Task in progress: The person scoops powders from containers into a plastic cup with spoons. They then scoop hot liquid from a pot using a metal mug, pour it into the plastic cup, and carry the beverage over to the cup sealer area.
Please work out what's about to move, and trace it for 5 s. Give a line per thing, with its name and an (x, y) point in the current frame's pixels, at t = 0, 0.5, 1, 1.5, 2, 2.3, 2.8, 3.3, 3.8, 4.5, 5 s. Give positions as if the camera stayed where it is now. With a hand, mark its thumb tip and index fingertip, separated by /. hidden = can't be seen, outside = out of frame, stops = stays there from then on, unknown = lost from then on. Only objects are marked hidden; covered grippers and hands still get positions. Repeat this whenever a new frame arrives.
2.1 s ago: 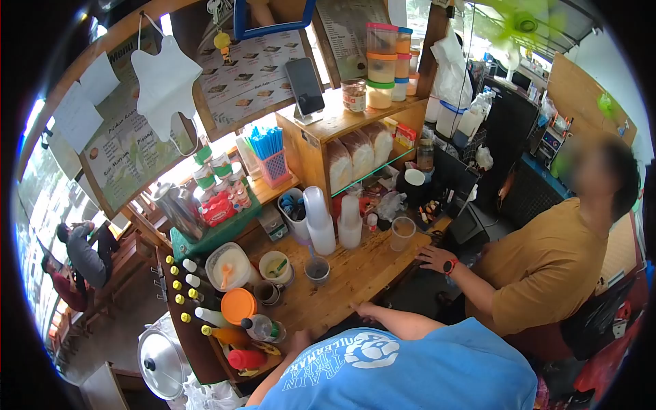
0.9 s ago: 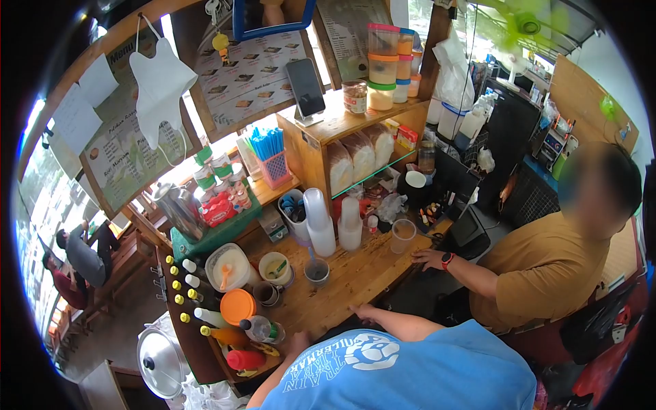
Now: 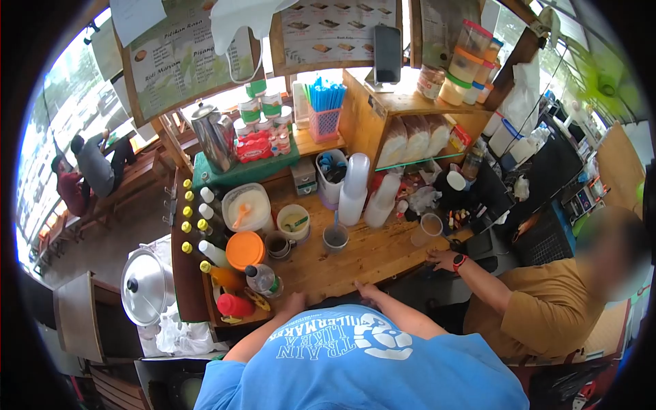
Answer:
right hand: (354, 276)/(358, 283) (352, 278)/(359, 286) (354, 277)/(356, 285) (345, 298)/(347, 305) (379, 302)/(382, 306) (403, 307)/(400, 315) (430, 317)/(428, 318) (439, 327)/(436, 327) (439, 315)/(436, 316) (426, 307)/(423, 311) (425, 312)/(426, 313)

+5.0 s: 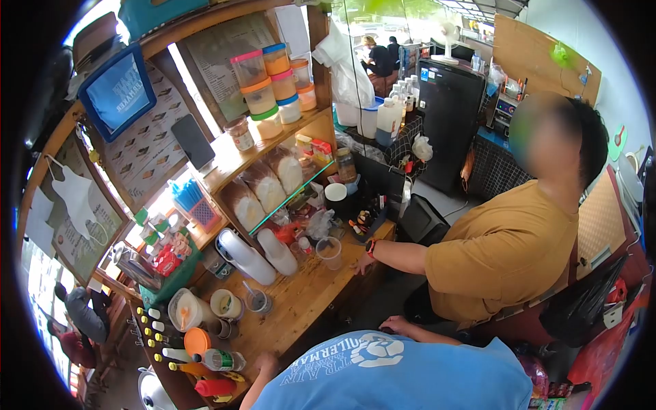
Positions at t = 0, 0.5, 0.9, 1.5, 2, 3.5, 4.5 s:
right hand: (378, 322)/(380, 323) (378, 323)/(380, 325) (382, 324)/(382, 326) (388, 331)/(386, 334) (393, 332)/(390, 338) stops

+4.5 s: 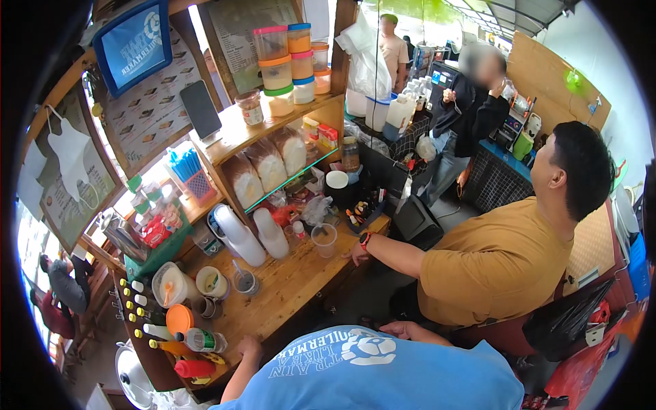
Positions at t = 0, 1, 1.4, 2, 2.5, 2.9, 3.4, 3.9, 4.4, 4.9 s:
left hand: (256, 345)/(250, 339) (257, 346)/(250, 339) (256, 358)/(253, 355) (255, 345)/(253, 340) stops

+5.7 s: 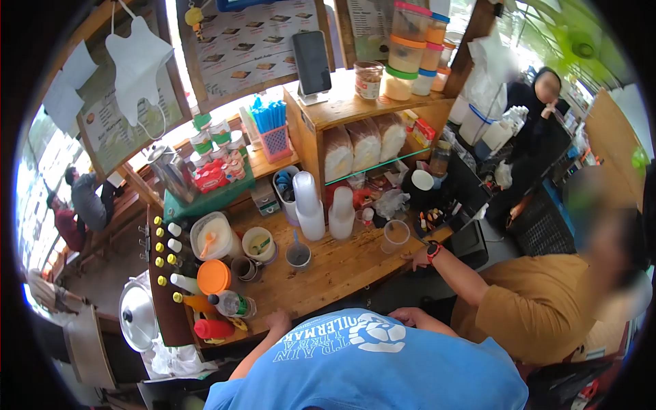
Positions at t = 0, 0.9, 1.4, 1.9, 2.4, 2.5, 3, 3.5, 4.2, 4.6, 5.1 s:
right hand: (384, 316)/(380, 322) (394, 311)/(389, 319) (392, 312)/(388, 318) (391, 289)/(392, 293) (382, 247)/(402, 237) (382, 245)/(398, 235) (383, 239)/(396, 230) (382, 257)/(396, 247) (374, 299)/(378, 265) (356, 283)/(355, 264) (357, 296)/(353, 280)

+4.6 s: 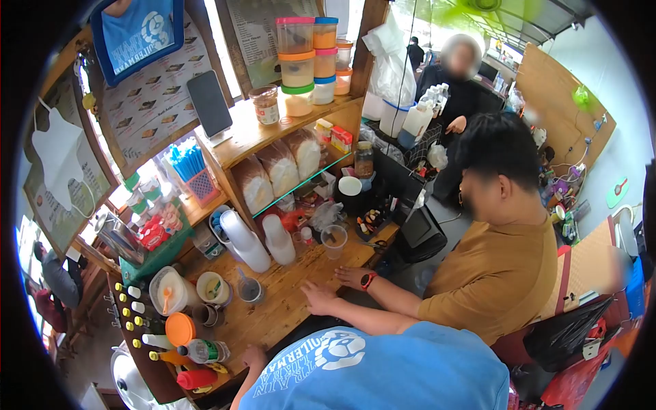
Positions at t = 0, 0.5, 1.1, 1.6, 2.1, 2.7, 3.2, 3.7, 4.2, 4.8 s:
clear plastic cup: (334, 241) (334, 241) (334, 241) (334, 241) (334, 241) (334, 241) (335, 242) (459, 185) (459, 183) (441, 180)
right hand: (311, 303)/(305, 285) (316, 315)/(308, 300) (315, 315)/(307, 298) (312, 317)/(305, 301) (318, 314)/(311, 294) (324, 312)/(317, 293) (328, 257)/(347, 240) (444, 190)/(443, 167) (448, 188)/(456, 167) (437, 182)/(438, 164)

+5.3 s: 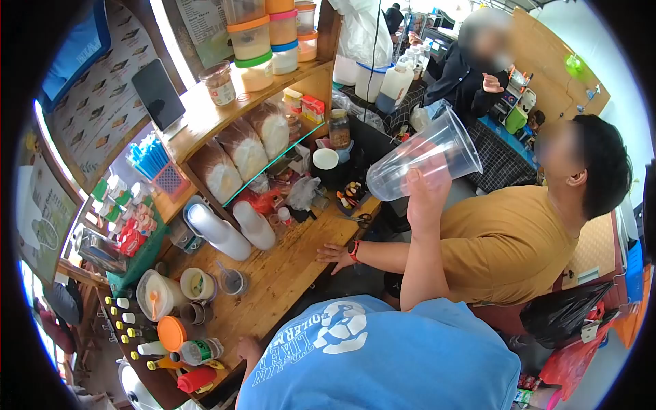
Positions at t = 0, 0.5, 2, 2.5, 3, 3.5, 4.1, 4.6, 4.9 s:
clear plastic cup: (425, 159) (383, 152) (305, 216) (208, 283) (173, 293) (155, 288) (207, 257) (213, 273) (180, 291)
orange plastic spoon: (154, 300) (154, 300) (155, 295) (154, 290) (149, 293) (148, 290) (150, 294) (156, 290) (140, 292)
left hand: (255, 335)/(244, 339) (250, 336)/(247, 339) (146, 304)/(146, 300) (148, 296)/(150, 296) (142, 298)/(144, 297) (136, 301)/(136, 295) (143, 295)/(143, 293) (145, 291)/(148, 291) (134, 294)/(136, 293)
right hand: (406, 168)/(416, 140) (368, 160)/(371, 133) (297, 226)/(300, 195) (213, 302)/(208, 271) (184, 304)/(185, 280) (167, 302)/(167, 278) (203, 275)/(205, 246) (210, 293)/(216, 266) (190, 306)/(193, 282)

